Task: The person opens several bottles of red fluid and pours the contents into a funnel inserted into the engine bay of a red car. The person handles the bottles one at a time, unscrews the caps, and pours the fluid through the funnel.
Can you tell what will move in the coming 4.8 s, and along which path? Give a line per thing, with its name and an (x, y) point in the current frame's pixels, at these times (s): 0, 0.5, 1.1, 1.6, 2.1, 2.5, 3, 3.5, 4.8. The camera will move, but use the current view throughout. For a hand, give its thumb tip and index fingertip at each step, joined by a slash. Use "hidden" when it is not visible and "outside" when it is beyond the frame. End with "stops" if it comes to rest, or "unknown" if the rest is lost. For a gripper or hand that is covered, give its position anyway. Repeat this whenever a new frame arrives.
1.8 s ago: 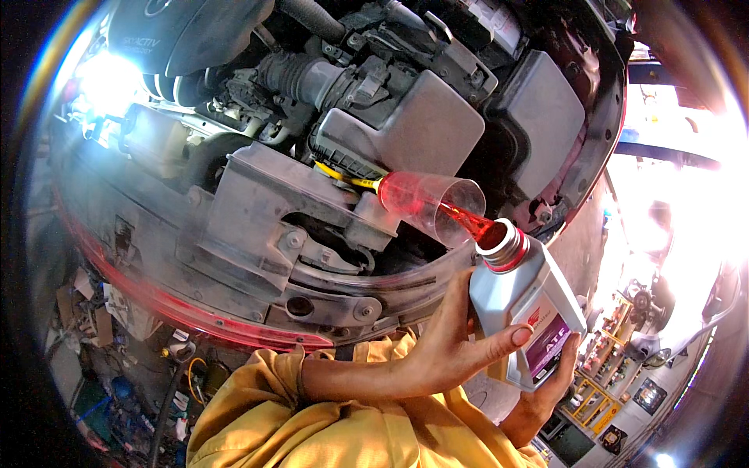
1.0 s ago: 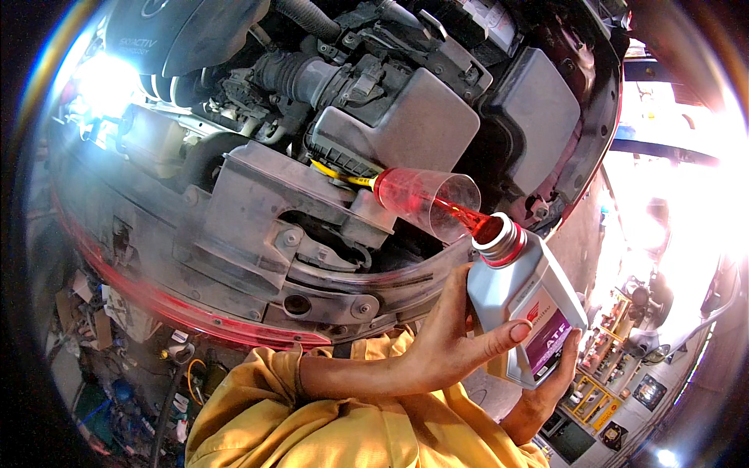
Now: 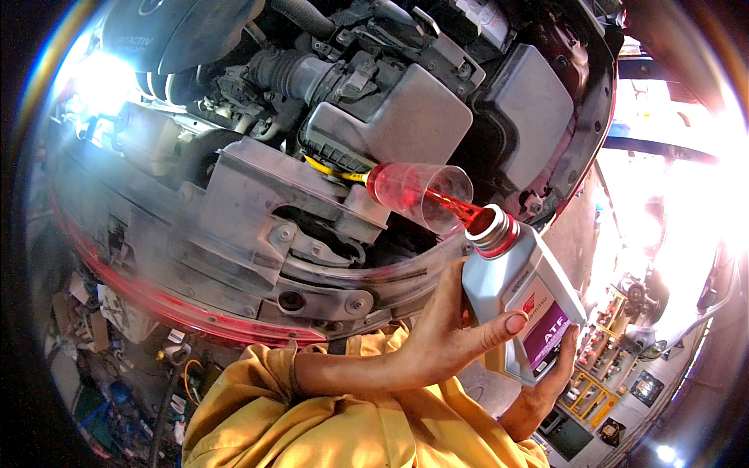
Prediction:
grey ATF bottle: (522, 296) (523, 298) (523, 297) (523, 297) (525, 297) (524, 296) (520, 293) (515, 286) (513, 274)
left hand: (519, 322)/(488, 252) (518, 323)/(489, 259) (517, 319)/(486, 257) (518, 318)/(487, 255) (519, 317)/(484, 256) (518, 315)/(489, 249) (515, 310)/(483, 245) (512, 302)/(479, 244) (479, 345)/(473, 255)
right hand: (576, 330)/(558, 311) (581, 332)/(563, 315) (582, 331)/(561, 315) (584, 334)/(562, 316) (586, 332)/(566, 315) (588, 333)/(566, 315) (584, 327)/(565, 308) (575, 317)/(553, 296) (546, 297)/(525, 270)

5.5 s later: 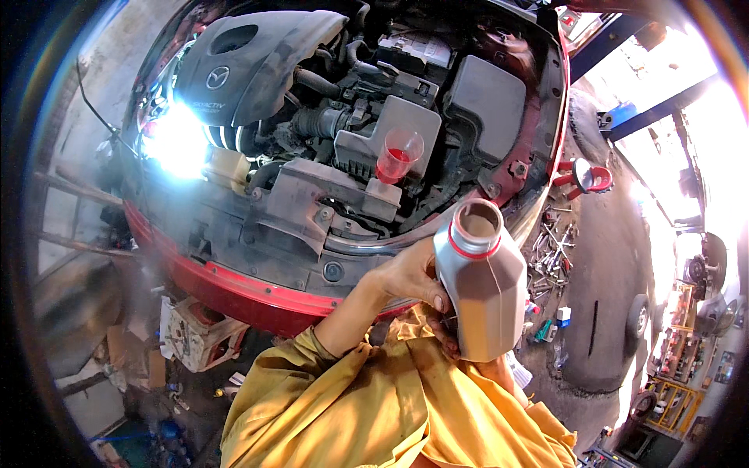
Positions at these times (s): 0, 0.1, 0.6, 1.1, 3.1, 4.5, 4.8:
grey ATF bottle: (482, 284) (478, 295) (448, 303) (460, 295) (390, 253) (406, 265) (445, 273)
left hand: (448, 310)/(472, 237) (441, 320)/(466, 251) (427, 333)/(447, 269) (404, 304)/(435, 252) (374, 282)/(404, 228) (387, 301)/(415, 238) (403, 270)/(427, 234)
right hand: (504, 261)/(480, 245) (499, 270)/(475, 253) (462, 279)/(451, 257) (435, 294)/(437, 285) (440, 316)/(442, 308) (426, 309)/(434, 306) (419, 299)/(431, 286)

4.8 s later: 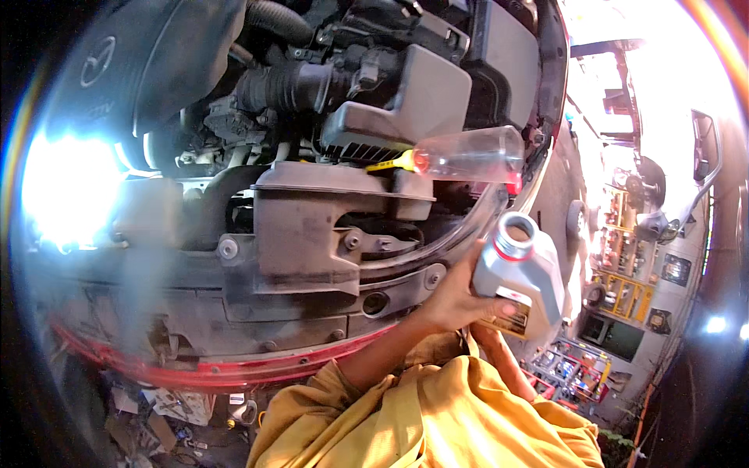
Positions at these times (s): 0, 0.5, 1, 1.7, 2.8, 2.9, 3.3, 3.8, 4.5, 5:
grey ATF bottle: (518, 281) (555, 231) (567, 214) (576, 212) (585, 210) (585, 209) (589, 208) (600, 204) (614, 193) (613, 191)
left hand: (517, 311)/(502, 247) (569, 253)/(554, 225) (568, 234)/(552, 205) (565, 229)/(561, 199) (573, 229)/(571, 195) (573, 227)/(571, 193) (574, 221)/(575, 192) (585, 213)/(593, 197) (599, 206)/(606, 204) (601, 210)/(605, 178)
right hand: (479, 302)/(474, 278) (558, 287)/(555, 257) (582, 268)/(578, 240) (589, 267)/(593, 236) (608, 265)/(613, 232) (607, 263)/(614, 231) (616, 262)/(621, 228) (628, 253)/(633, 223) (651, 242)/(655, 207) (652, 240)/(659, 211)

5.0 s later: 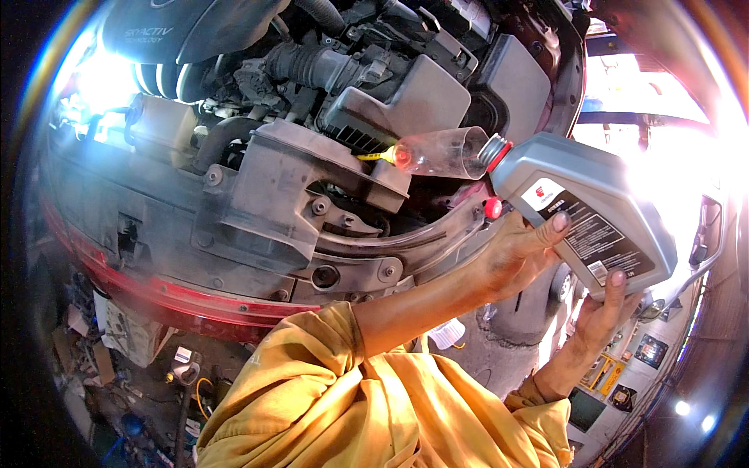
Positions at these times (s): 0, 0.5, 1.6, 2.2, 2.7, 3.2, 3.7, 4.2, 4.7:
grey ATF bottle: (583, 213) (563, 218) (509, 293) (497, 313) (499, 307) (506, 308) (491, 304) (522, 329) (521, 341)
red bottle cap: (493, 208) (493, 208) (493, 208) (493, 208) (493, 208) (493, 208) (529, 232) (551, 341) (527, 358)
left hand: (561, 218)/(573, 195) (573, 235)/(560, 208) (490, 308)/(506, 276) (491, 324)/(501, 301) (499, 319)/(508, 296) (499, 325)/(507, 294) (491, 325)/(486, 284) (514, 344)/(525, 325) (512, 352)/(523, 342)
right hand: (619, 271)/(636, 252) (592, 273)/(596, 258) (507, 325)/(513, 313) (485, 324)/(502, 315) (486, 322)/(502, 298) (513, 250)/(523, 235) (518, 235)/(526, 219) (539, 348)/(547, 339) (521, 362)/(520, 354)

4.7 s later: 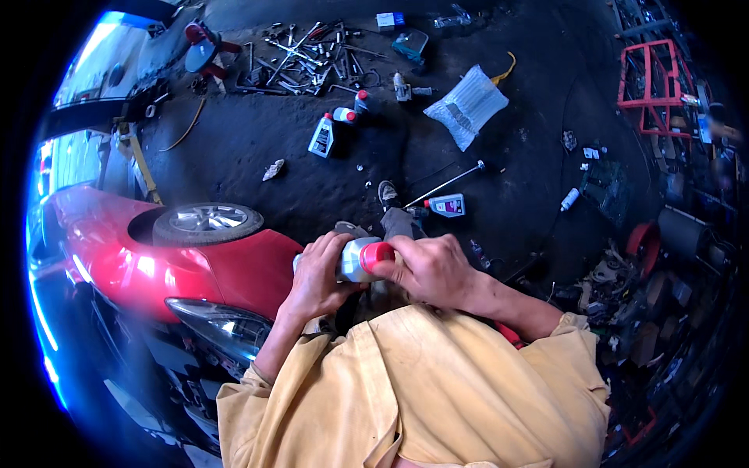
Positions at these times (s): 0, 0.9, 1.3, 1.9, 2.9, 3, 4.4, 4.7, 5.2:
grey ATF bottle: (345, 260) (378, 165) (385, 164) (427, 161) hidden hidden hidden hidden hidden
red bottle cap: (377, 257) (417, 186) (407, 184) (435, 175) hidden hidden hidden hidden hidden
grey ATF bottle: (343, 115) (343, 115) (343, 115) (343, 115) (343, 131) (334, 139) (265, 418) (275, 428) (283, 422)
red bottle cap: (351, 116) (351, 116) (351, 116) (351, 116) (351, 130) (348, 135) (249, 455) (267, 464) (264, 442)
left hand: (363, 287)/(353, 239) (382, 186)/(402, 167) (383, 182)/(401, 164) (381, 176)/(377, 157) (334, 198)/(330, 199) (329, 197)/(325, 197) (273, 409)/(265, 393) (273, 415)/(267, 394) (298, 424)/(287, 400)
right hand: (383, 278)/(387, 236) (410, 184)/(428, 170) (400, 185)/(416, 173) (429, 172)/(438, 169) (356, 130)/(358, 123) (353, 136)/(358, 130) (262, 451)/(235, 450) (280, 456)/(263, 457) (274, 437)/(260, 436)

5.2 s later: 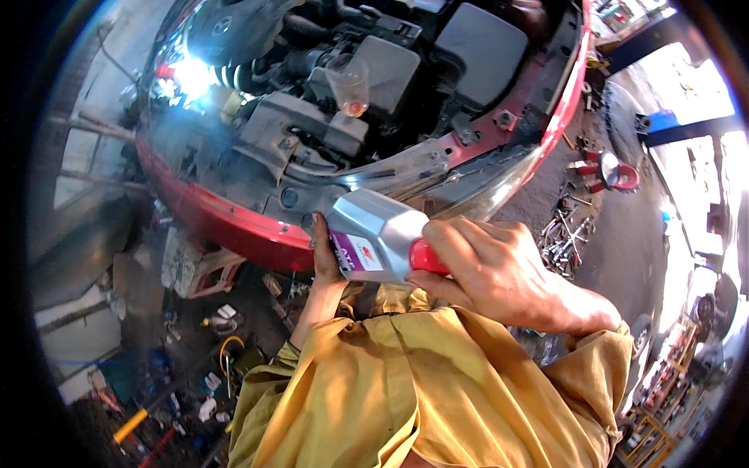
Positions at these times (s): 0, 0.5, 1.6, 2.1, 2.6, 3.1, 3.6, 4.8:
grey ATF bottle: (377, 239) (350, 238) (341, 205) (328, 193) (313, 190) (347, 184) (365, 203) (340, 169)
red bottle cap: (428, 257) (377, 275) (467, 157) (462, 156) (462, 156) hidden hidden hidden
left hand: (310, 213)/(353, 202) (306, 195)/(361, 201) (303, 175)/(346, 175) (321, 224)/(322, 160) (324, 223)/(327, 160) (341, 175)/(344, 118) (347, 186)/(353, 128) (359, 196)/(372, 131)
right hand: (439, 287)/(428, 241) (399, 308)/(355, 291) (452, 167)/(474, 145) (334, 224)/(339, 166) (331, 204)/(332, 185) (286, 190)/(290, 184) (300, 207)/(304, 199) (369, 165)/(362, 154)

